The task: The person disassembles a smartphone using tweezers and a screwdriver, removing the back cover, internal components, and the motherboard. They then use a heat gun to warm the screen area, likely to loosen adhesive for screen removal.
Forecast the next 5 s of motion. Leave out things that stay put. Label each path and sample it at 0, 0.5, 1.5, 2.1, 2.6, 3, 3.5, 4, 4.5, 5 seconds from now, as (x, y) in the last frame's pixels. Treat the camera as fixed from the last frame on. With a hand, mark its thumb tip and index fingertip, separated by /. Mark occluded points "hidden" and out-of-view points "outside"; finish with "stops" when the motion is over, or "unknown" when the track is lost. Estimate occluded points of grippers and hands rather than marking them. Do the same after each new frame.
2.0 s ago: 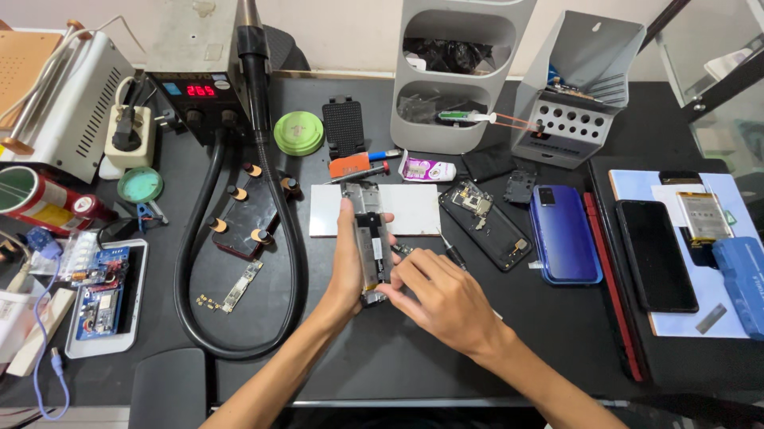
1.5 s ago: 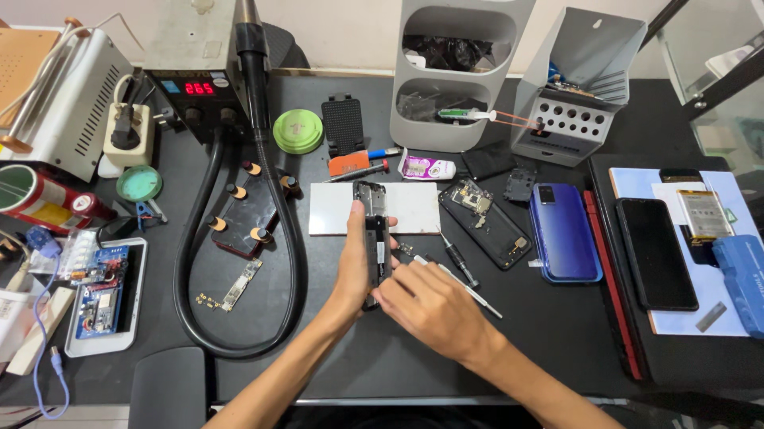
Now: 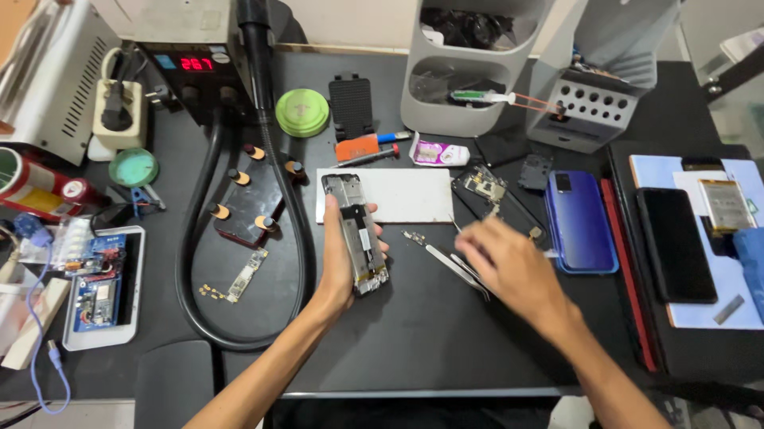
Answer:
smartphone frame with black screen: (356, 232) (357, 240) (360, 232) (364, 241) (361, 242) (348, 245) (353, 244) (357, 256) (347, 252) (355, 248)
phone battery with white label: (361, 244) (360, 251) (361, 245) (367, 256) (365, 255) (361, 256) (368, 257) (385, 261) (384, 250) (390, 256)
silver precision knife: (469, 271) (479, 272) (461, 220) (440, 292) (426, 306) (388, 363) (389, 341) (414, 320) (480, 297) (459, 253)
left hand: (327, 202)/(375, 210) (326, 219)/(374, 210) (317, 206)/(380, 195) (323, 220)/(383, 210) (324, 223)/(378, 213) (328, 227)/(350, 213) (346, 224)/(369, 239) (359, 229)/(370, 233) (371, 233)/(361, 223) (373, 242)/(379, 217)
right hand: (461, 246)/(465, 241) (496, 279)/(497, 266) (454, 231)/(452, 219) (415, 298)/(422, 285) (402, 307)/(407, 296) (379, 331)/(378, 334) (382, 319)/(379, 320) (402, 304)/(402, 303) (441, 277)/(448, 276) (463, 265)/(466, 250)

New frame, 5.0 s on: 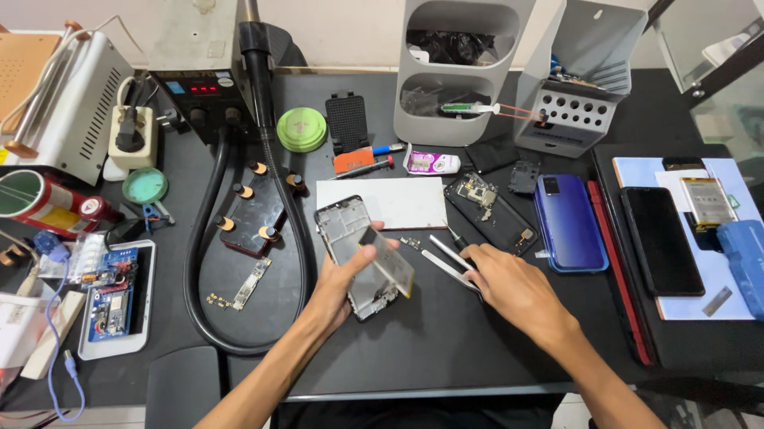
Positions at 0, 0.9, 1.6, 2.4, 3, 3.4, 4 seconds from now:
smartphone frame with black screen: (356, 256) (369, 269) (370, 269) (357, 271) (367, 267) (375, 270) (381, 285)
phone battery with white label: (388, 261) (463, 239) (568, 214) (573, 218) stops
silver precision knife: (454, 255) (458, 249) (458, 249) (454, 248) (492, 281) (509, 294) (527, 218)
curved metal tweezers: (451, 271) (451, 271) (451, 271) (451, 271) (490, 286) (509, 302) (523, 224)
left hand: (372, 249)/(378, 226) (377, 246)/(394, 236) (331, 226)/(400, 239) (349, 232)/(376, 238) (343, 236)/(353, 235) (346, 241)/(354, 236) (368, 249)/(373, 252)
right hand: (462, 270)/(464, 255) (450, 273)/(464, 213) (551, 221)/(586, 201) (439, 270)/(448, 241) (488, 295)/(498, 278) (508, 308)/(520, 295) (520, 220)/(521, 219)

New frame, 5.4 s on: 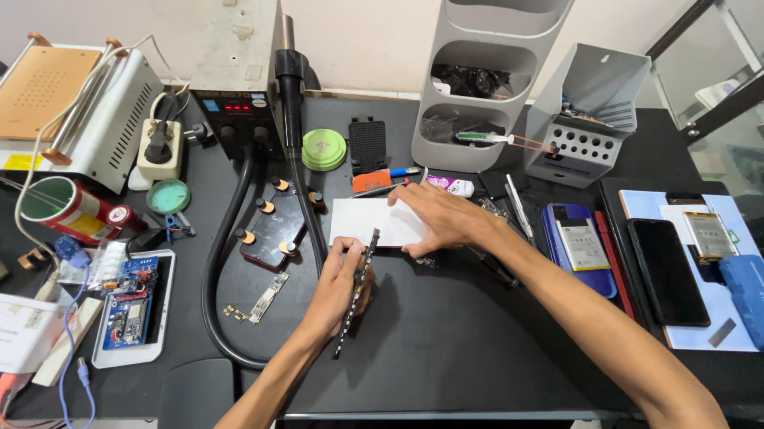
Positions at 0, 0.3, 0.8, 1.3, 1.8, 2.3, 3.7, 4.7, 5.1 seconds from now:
smartphone frame with black screen: (357, 293) (358, 294) (347, 290) (359, 294) (397, 297) (420, 298) (417, 297) (445, 291) (418, 294)
white rectangular tile: (388, 223) (385, 213) (407, 296) (419, 302) (413, 300) stops
left hand: (358, 246)/(362, 256) (360, 248)/(364, 259) (350, 247)/(357, 263) (349, 249)/(354, 262) (363, 261)/(368, 271) (361, 260)/(378, 268) (380, 274)/(385, 277) (371, 268)/(375, 285) (384, 280)/(387, 277)
right hand: (411, 251)/(395, 204) (408, 244)/(396, 199) (435, 341)/(437, 287) (403, 347)/(407, 289) (404, 313)/(408, 300) (434, 291)/(426, 281) (430, 298)/(431, 277) (457, 276)/(440, 265) (434, 298)/(435, 276)

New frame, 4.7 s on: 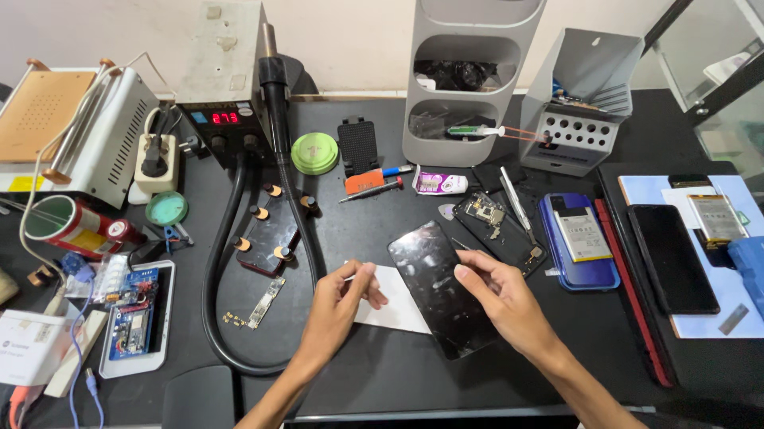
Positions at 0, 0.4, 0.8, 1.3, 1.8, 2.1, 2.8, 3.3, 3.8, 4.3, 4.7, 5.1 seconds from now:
smartphone frame with black screen: (442, 288) (414, 293) (410, 295) (429, 281) (440, 274) (441, 295) (417, 292) stops
black hot air gun with hose: (276, 99) (276, 99) (276, 99) (276, 99) (276, 99) (276, 99) (276, 99) (276, 99) (299, 86) (280, 55) (367, 243) (376, 251)
left hand: (372, 268)/(376, 286) (385, 280)/(389, 277) (380, 279)/(385, 281) (397, 285)/(398, 288) (377, 271)/(381, 275) (352, 252)/(355, 261) (375, 254)/(377, 256) (370, 232)/(361, 261) (470, 301)/(446, 309) (445, 303)/(425, 310) (400, 291)/(372, 264) (403, 225)/(380, 189)
right hand: (457, 273)/(440, 262) (435, 296)/(435, 274) (425, 307)/(424, 281) (455, 266)/(452, 250) (462, 262)/(453, 247) (453, 263)/(440, 256) (427, 324)/(418, 265) (379, 182)/(343, 159) (345, 127)/(331, 132) (321, 98)/(306, 92) (372, 238)/(372, 208) (443, 221)/(440, 182)

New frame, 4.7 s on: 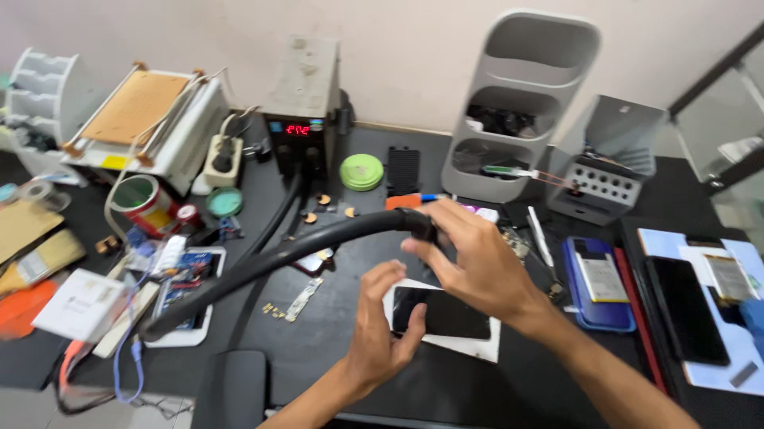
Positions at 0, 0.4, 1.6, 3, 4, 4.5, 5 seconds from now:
white rectangular tile: (441, 319) (441, 319) (441, 319) (428, 313) (429, 305) stops
black hot air gun with hose: (432, 236) (437, 244) (446, 262) (408, 275) (494, 282) (399, 284) (393, 261)
left hand: (423, 305)/(403, 274) (439, 241)/(422, 207) (453, 265)/(444, 261) (391, 274)/(388, 256) (494, 300)/(477, 295) (396, 262)/(380, 296) (396, 235)/(379, 265)
right hand: (408, 249)/(412, 222) (480, 238)/(480, 205) (456, 343)/(484, 294) (436, 360)/(455, 301) (502, 319)/(492, 293) (494, 321)/(482, 298) (489, 326)/(482, 302)

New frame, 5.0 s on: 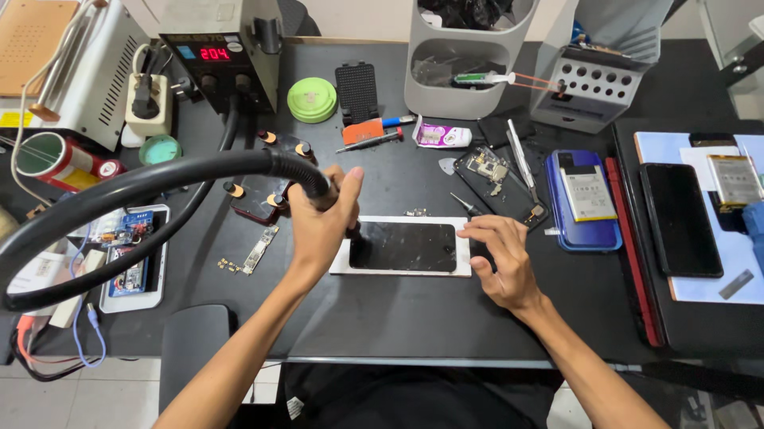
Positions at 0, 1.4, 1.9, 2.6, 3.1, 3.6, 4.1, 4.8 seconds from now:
black hot air gun with hose: (335, 209) (374, 196) (329, 218) (404, 237) (424, 236) (366, 235) (327, 229) (393, 228)
left hand: (359, 173)/(344, 209) (408, 165)/(392, 195) (358, 184)/(342, 224) (444, 222)/(417, 253) (465, 223)/(438, 252) (406, 218)/(385, 253) (357, 199)/(344, 234) (433, 212)/(411, 243)
right hand: (469, 259)/(465, 234) (486, 255)/(472, 233) (487, 254)/(473, 232) (478, 259)/(466, 234) (477, 259)/(467, 234) (460, 261)/(459, 233) (432, 274)/(440, 225) (459, 254)/(455, 222)

